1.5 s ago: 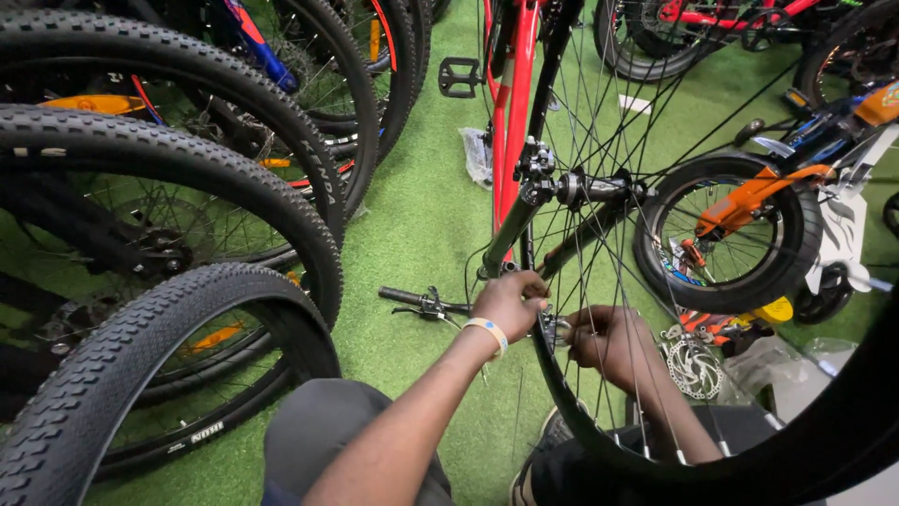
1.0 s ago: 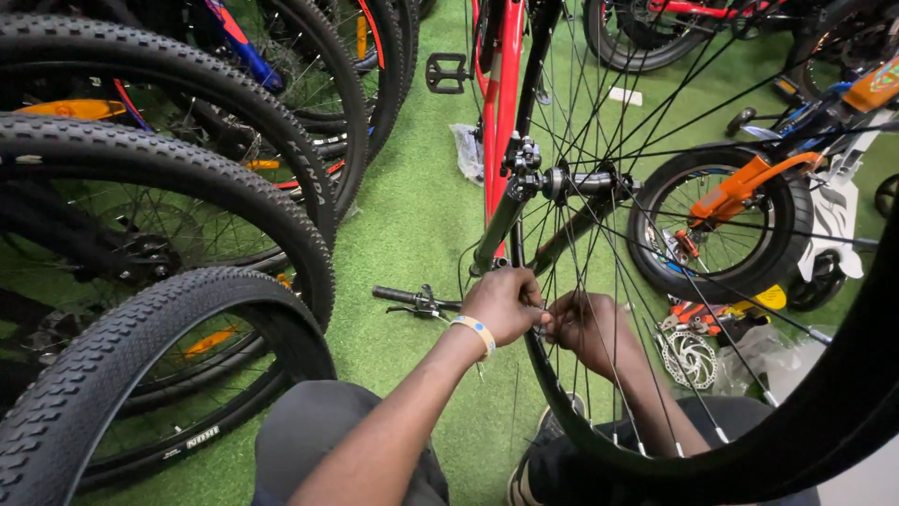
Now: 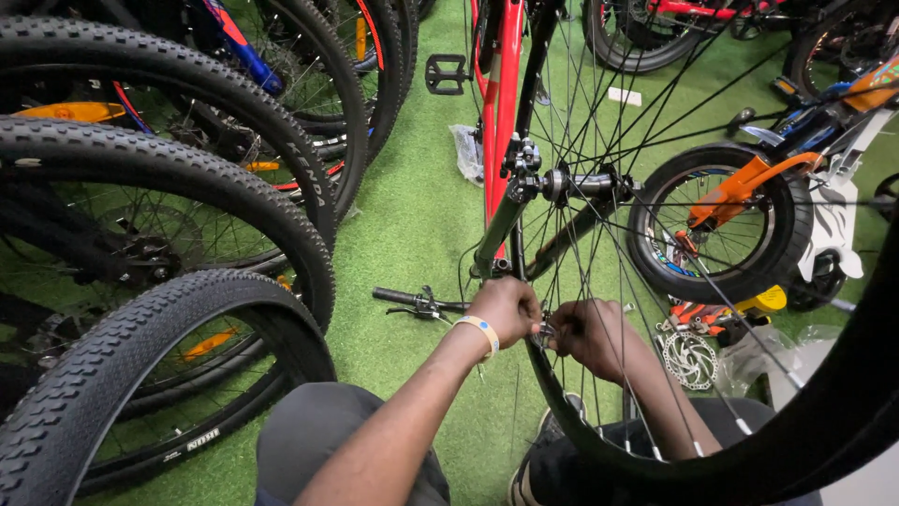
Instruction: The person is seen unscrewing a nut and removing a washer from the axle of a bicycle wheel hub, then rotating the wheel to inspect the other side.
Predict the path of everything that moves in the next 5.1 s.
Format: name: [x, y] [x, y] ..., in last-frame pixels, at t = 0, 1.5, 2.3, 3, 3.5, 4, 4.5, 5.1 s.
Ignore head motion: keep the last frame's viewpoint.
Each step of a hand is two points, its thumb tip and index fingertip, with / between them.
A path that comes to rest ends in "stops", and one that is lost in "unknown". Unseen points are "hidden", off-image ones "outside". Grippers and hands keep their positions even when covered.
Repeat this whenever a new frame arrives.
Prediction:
round silver spoke wrench: [546, 332] [547, 330] [551, 325] [582, 285] [593, 284] [595, 278] [602, 271] [603, 275]
left hand: [541, 327]/[539, 323] [549, 340]/[531, 324] [553, 337]/[533, 314] [568, 317]/[556, 283] [569, 265]/[556, 269] [580, 306]/[561, 271] [608, 309]/[588, 295] [555, 255]/[552, 264]
right hand: [552, 342]/[550, 334] [555, 331]/[544, 328] [550, 329]/[540, 323] [573, 280]/[584, 270] [584, 270]/[603, 260] stops

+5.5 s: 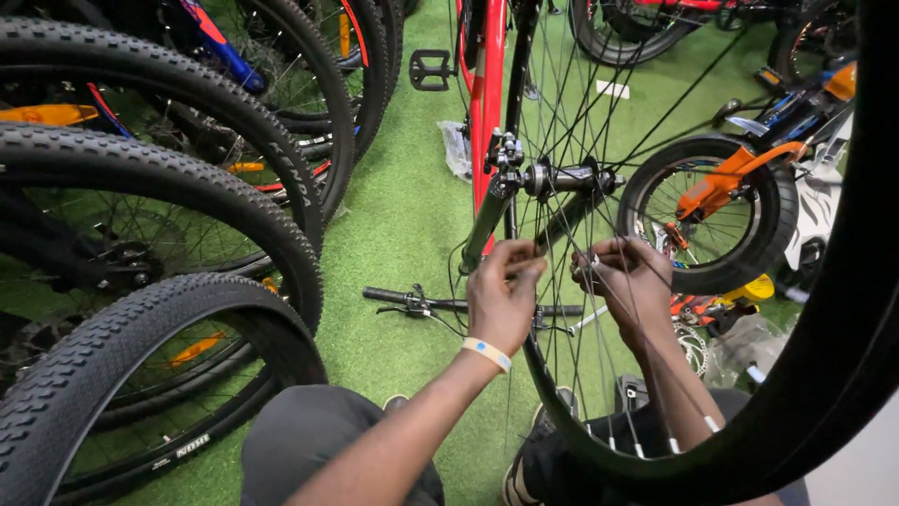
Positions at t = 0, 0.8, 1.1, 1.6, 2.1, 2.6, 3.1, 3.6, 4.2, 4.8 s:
black spoked bicycle wheel without tire: [572, 179] [572, 180] [571, 180] [578, 170] [620, 187] [596, 188] [556, 171] [562, 176] [569, 176] [576, 178]
round silver spoke wrench: [589, 264] [584, 268] [587, 266] [596, 251] [608, 246] [620, 240] [605, 247] [601, 251] [592, 243] [603, 253]
left hand: [542, 265]/[535, 248] [585, 295]/[562, 275] [593, 303]/[570, 291] [562, 277]/[560, 307] [621, 392]/[605, 338] [427, 283]/[425, 266] [482, 321]/[468, 307] [512, 339]/[501, 327] [529, 333]/[518, 331] [550, 341]/[536, 322]
right hand: [581, 262]/[595, 247] [579, 261]/[593, 250] [580, 257]/[597, 248] [582, 240]/[595, 236] [628, 238]/[629, 222] [615, 250]/[624, 228] [603, 240]/[622, 234] [625, 226]/[617, 235] [587, 232]/[600, 230] [608, 243]/[625, 244]

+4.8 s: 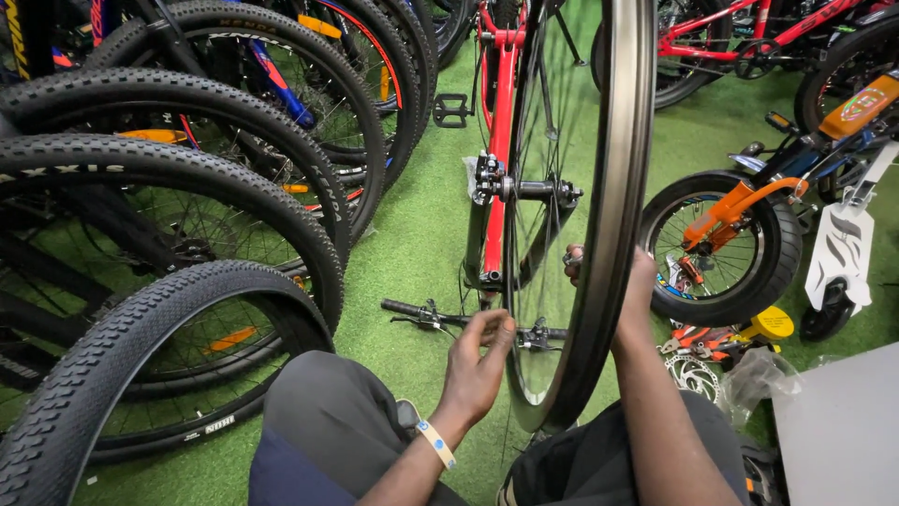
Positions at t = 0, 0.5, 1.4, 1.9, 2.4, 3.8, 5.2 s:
round silver spoke wrench: [572, 259] [577, 258] [572, 260] [571, 259] [548, 267] [576, 251] [571, 253]
left hand: [510, 321]/[509, 315] [507, 323]/[508, 315] [457, 254]/[460, 258] [463, 256]/[462, 257] stops
right hand: [576, 250]/[590, 251] [573, 250]/[590, 247] [568, 253]/[583, 248] [563, 251]/[581, 243] [543, 267]/[556, 257] [571, 263]/[574, 238] [567, 266]/[567, 242]

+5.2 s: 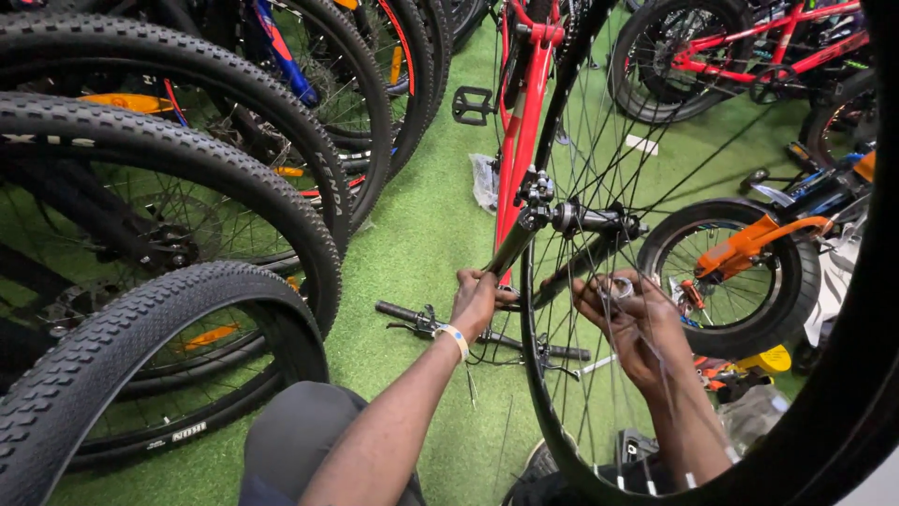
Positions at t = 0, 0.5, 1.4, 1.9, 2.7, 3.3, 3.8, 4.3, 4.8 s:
round silver spoke wrench: [621, 290] [619, 291] [625, 286] [607, 302] [640, 299] [641, 300] [639, 302] [642, 299] [602, 303]
left hand: [495, 279]/[485, 276] [495, 278]/[485, 274] [497, 279]/[486, 274] [497, 278]/[486, 274] [490, 270]/[489, 276] [495, 260]/[487, 277] [503, 298]/[486, 289] [544, 306]/[540, 273] [551, 341]/[544, 315]
right hand: [615, 304]/[617, 277] [613, 301]/[619, 278] [620, 304]/[627, 276] [604, 303]/[605, 287] [627, 317]/[634, 294] [634, 308]/[639, 289] [633, 306]/[635, 292] [629, 299]/[637, 288] [597, 304]/[607, 292]

